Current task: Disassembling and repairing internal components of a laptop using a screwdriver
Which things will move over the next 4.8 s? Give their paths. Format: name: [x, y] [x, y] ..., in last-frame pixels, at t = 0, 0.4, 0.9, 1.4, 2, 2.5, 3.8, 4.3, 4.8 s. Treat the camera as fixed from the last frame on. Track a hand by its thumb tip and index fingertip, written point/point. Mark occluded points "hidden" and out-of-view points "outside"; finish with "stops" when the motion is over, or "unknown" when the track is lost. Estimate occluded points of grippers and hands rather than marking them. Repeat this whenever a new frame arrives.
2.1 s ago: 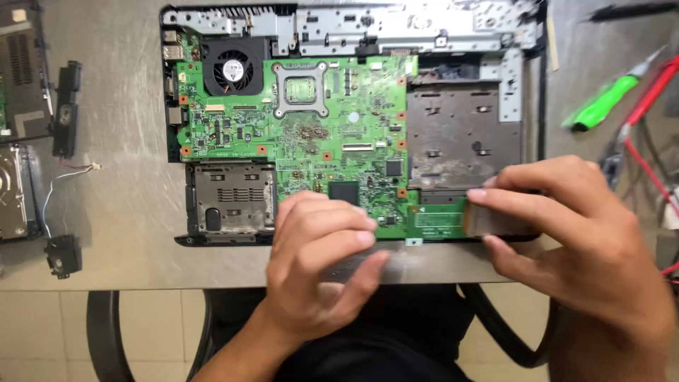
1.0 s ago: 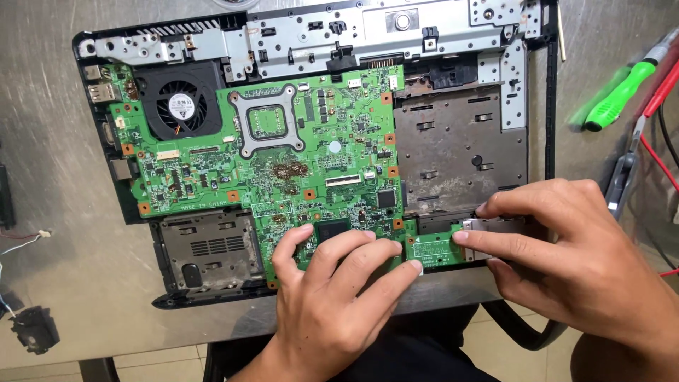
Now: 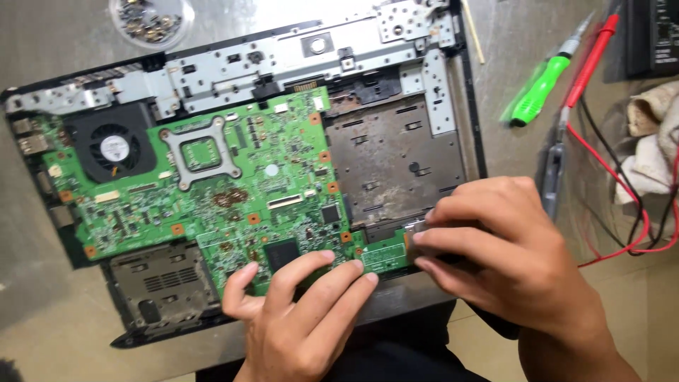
small green circuit board with metal card slot: [408, 247] [394, 250] [394, 252] [390, 246] [409, 242] stops
green-handled screwdriver: [545, 83] [545, 83] [545, 83] [545, 83] [545, 83] [562, 141] [549, 115] [536, 64] [528, 78]
left hand: [351, 298]/[368, 281] [348, 290]/[368, 276] [348, 300]/[364, 283] [345, 302]/[364, 284] [369, 312]/[370, 297] [367, 336]/[365, 316] outside/[292, 380] outside outside
right hand: [417, 252]/[420, 239] [403, 249]/[399, 245] [401, 250]/[401, 248] [389, 263]/[391, 262] [513, 131]/[530, 96] [584, 171]/[579, 162] [552, 141]/[566, 154] [514, 92]/[551, 86] outside

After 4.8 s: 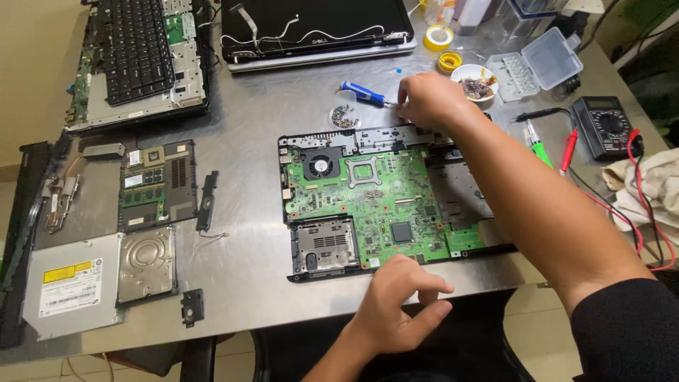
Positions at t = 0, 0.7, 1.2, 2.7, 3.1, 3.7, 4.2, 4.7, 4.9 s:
blue-handled screwdriver: [378, 100] [438, 79] [500, 58] [469, 108] [464, 126] [476, 111] [477, 111] [461, 132] [460, 133]
clear round dish of screws: [345, 116] [345, 116] [345, 116] [388, 174] [387, 174] [388, 168] [387, 173] stops
left hand: [448, 301]/[447, 291] [389, 258]/[390, 243] [329, 97]/[326, 78] [380, 160]/[376, 153] [374, 169]/[372, 149] [374, 158]/[372, 153] [382, 170]/[380, 168] [379, 173]/[375, 170] [379, 176]/[377, 169]
right hand: [398, 109]/[404, 101] [473, 65]/[487, 65] [481, 91]/[483, 87] [438, 147]/[438, 140] [432, 157]/[434, 151] [444, 144]/[449, 135] [439, 145]/[451, 134] [429, 163]/[439, 154] [428, 164]/[437, 155]

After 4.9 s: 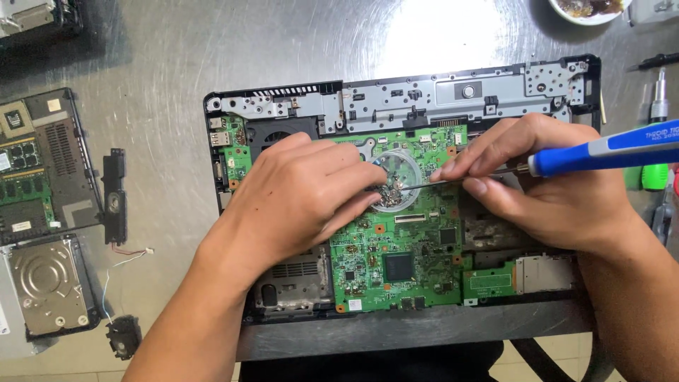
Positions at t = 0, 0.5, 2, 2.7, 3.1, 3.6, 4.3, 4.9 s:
blue-handled screwdriver: [550, 162] [568, 160] [586, 174] outside [654, 348] [606, 352] [574, 319] [571, 303]
left hand: [376, 189]/[374, 181] [389, 192]/[381, 181] [404, 188]/[381, 189] [399, 183]/[380, 165] [405, 181]/[391, 172] [405, 179]/[391, 172] [404, 183]/[393, 177] [395, 177]/[387, 177]
right hand: [464, 182]/[486, 174] [474, 181]/[493, 175] [487, 193]/[505, 179] [595, 229]/[678, 202] [550, 314]/[583, 315] [526, 308]/[555, 317] [510, 293]/[496, 280] [490, 285]/[501, 285]

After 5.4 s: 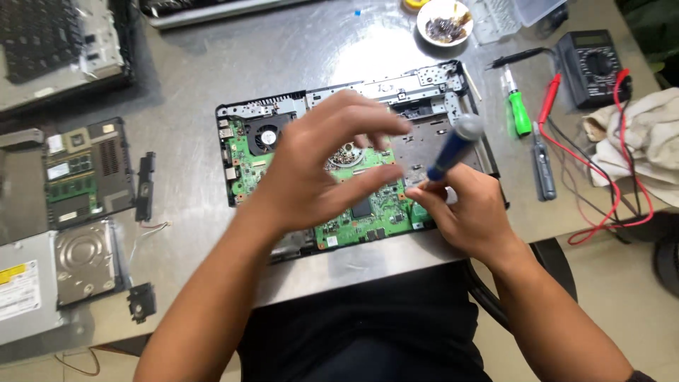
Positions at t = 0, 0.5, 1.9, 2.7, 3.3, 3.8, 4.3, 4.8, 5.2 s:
blue-handled screwdriver: [442, 164] [418, 151] [476, 201] [488, 212] [490, 207] [473, 206] [475, 202] [466, 194] [467, 186]
left hand: [404, 172]/[404, 132] [516, 176]/[491, 145] [511, 180]/[499, 124] [543, 181]/[540, 122] [538, 172]/[535, 110] [506, 158]/[513, 109] [418, 215]/[416, 198] [414, 235]/[416, 222] [415, 234]/[415, 222]
right hand: [411, 193]/[427, 190] [402, 194]/[419, 195] [474, 164]/[497, 138] [489, 159]/[506, 152] [470, 154]/[509, 151] [472, 150]/[475, 133] [467, 151]/[506, 141] [471, 162]/[470, 125] [481, 150]/[482, 127]

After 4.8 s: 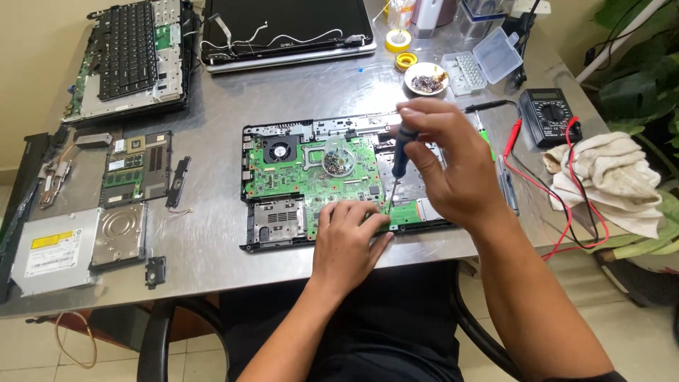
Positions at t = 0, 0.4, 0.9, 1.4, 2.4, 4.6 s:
blue-handled screwdriver: [399, 168] [401, 165] [417, 164] [405, 153] [456, 113] [406, 137]
left hand: [386, 234]/[386, 220] [385, 232]/[385, 220] [390, 231]/[385, 219] [390, 226]/[384, 213] [387, 217]/[381, 208] [322, 145]/[316, 131]
right hand: [400, 143]/[399, 119] [408, 137]/[409, 123] [412, 149]/[448, 123] [428, 151]/[429, 126] [478, 81]/[484, 66] [417, 126]/[424, 142]

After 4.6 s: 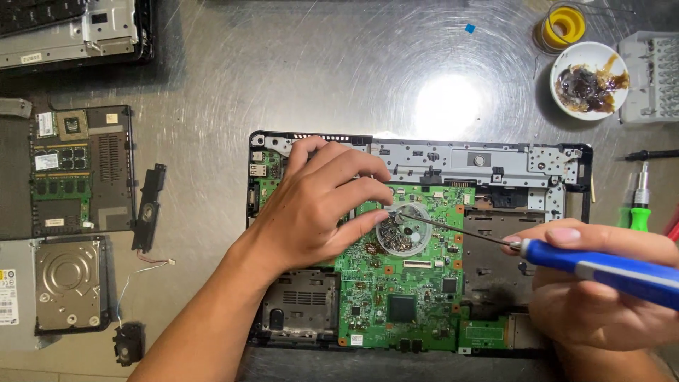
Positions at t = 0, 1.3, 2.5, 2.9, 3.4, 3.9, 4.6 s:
blue-handled screwdriver: [546, 254] [557, 213] [553, 233] [555, 233] [557, 239] [551, 238] [557, 242]
left hand: [389, 216]/[385, 199] [399, 231]/[389, 226] [397, 230]/[394, 218] [398, 230]/[387, 224] [396, 228]/[385, 222] [398, 229]/[384, 223] [400, 240]/[387, 214]
right hand: [601, 289]/[569, 259] [627, 218]/[674, 166] [620, 254]/outside [623, 256]/outside [622, 265]/outside [609, 267]/outside [589, 267]/[648, 230]

